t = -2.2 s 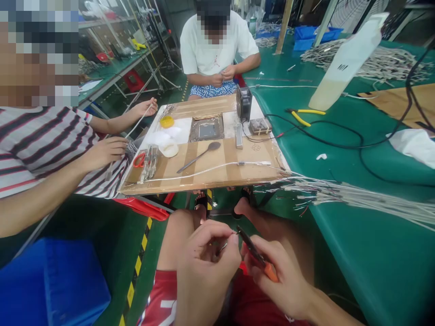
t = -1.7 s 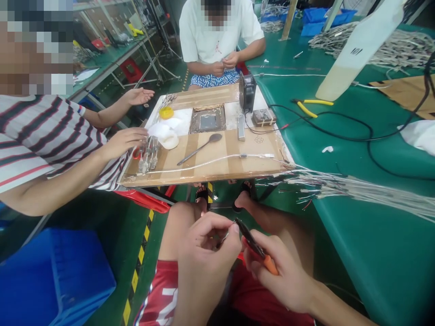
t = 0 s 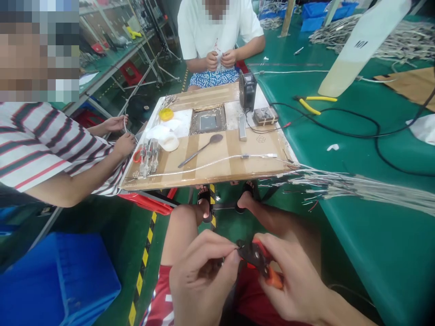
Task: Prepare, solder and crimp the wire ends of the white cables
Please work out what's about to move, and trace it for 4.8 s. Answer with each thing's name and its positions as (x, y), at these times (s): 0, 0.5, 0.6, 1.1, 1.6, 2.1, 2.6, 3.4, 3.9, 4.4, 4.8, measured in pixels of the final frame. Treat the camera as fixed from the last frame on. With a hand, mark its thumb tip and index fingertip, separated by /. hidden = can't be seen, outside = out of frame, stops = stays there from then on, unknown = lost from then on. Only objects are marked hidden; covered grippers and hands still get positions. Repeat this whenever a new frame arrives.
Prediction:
orange-handled wire stripper: (264, 264) (263, 271) (262, 271) (263, 280) (261, 281) (259, 279) (259, 280) (260, 280) (264, 286) (265, 277) (258, 264)
white cable: (223, 261) (219, 274) (219, 277) (222, 285) (217, 287) (217, 285) (216, 285) (217, 286) (219, 288) (222, 291) (230, 257)
left hand: (236, 249)/(242, 257) (230, 262)/(237, 270) (233, 264)/(238, 271) (262, 285)/(237, 251) (236, 278)/(238, 279) (236, 271)/(237, 278) (233, 277)/(234, 279) (236, 271)/(238, 280) unknown
right hand: (265, 269)/(264, 266) (265, 269)/(257, 259) (267, 270)/(258, 260) (271, 268)/(258, 254) (267, 271)/(257, 254) (269, 272)/(257, 256) (268, 270)/(255, 252) (268, 272)/(259, 263) (269, 271)/(262, 267) (269, 273)/(265, 273) (260, 286)/(253, 281)

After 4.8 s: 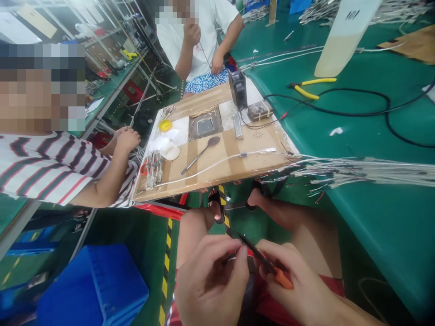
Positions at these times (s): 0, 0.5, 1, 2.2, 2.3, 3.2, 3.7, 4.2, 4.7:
orange-handled wire stripper: (267, 263) (267, 261) (269, 261) (273, 273) (273, 275) (262, 262) (266, 249) (263, 260) (264, 251)
white cable: (229, 258) (231, 256) (230, 254) hidden hidden (216, 254) (201, 262) (190, 273) (201, 250)
left hand: (240, 248)/(243, 250) (239, 238)/(242, 246) (239, 242)/(244, 251) unknown
right hand: (271, 285)/(264, 280) (269, 280)/(264, 275) (267, 268)/(271, 272) (279, 267)/(272, 261) (280, 267)/(272, 262) (267, 262)/(260, 259) (266, 275)/(242, 233) (269, 285)/(245, 240) (263, 273)/(247, 237)

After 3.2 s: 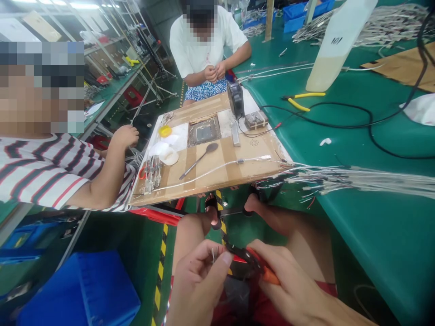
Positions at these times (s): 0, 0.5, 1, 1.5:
orange-handled wire stripper: (258, 266) (261, 253) (259, 265) (259, 256)
white cable: (213, 257) (199, 265) (188, 276) (199, 253)
left hand: (230, 250)/(220, 270) (216, 252)/(216, 263) (219, 247)/(220, 257) (205, 248)/(207, 248)
right hand: (262, 266)/(256, 263) (261, 279)/(239, 238) (264, 289)/(241, 245) (258, 278)/(243, 242)

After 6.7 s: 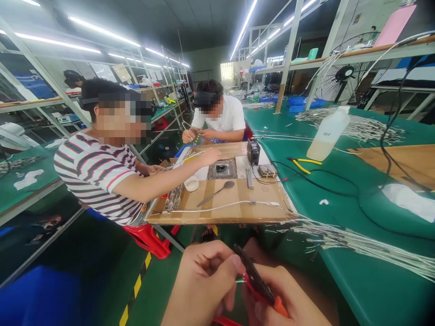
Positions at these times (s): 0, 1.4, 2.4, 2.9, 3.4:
orange-handled wire stripper: hidden (261, 297) (267, 314) (267, 314) (265, 308)
white cable: (239, 281) (228, 298) hidden hidden outside
left hand: (236, 258)/(234, 278) (236, 267)/(228, 291) unknown

